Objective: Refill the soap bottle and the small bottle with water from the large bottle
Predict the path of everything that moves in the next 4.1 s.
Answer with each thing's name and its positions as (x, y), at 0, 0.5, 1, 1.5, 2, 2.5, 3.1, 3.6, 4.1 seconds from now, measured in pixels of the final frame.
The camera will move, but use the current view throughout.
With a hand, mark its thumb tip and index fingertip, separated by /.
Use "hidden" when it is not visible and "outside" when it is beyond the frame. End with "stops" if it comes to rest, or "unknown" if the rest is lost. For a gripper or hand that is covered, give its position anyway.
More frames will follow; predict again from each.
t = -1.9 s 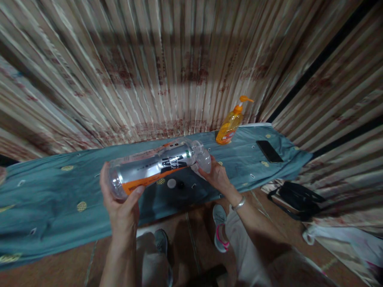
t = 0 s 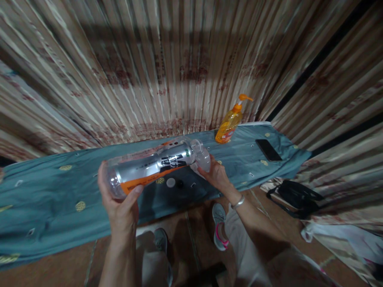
left hand: (143, 181)/(104, 162) (144, 181)/(104, 161) (144, 180)/(104, 160) (144, 180)/(103, 161) (144, 177)/(119, 161) (144, 178)/(117, 161) (143, 177)/(119, 163) stops

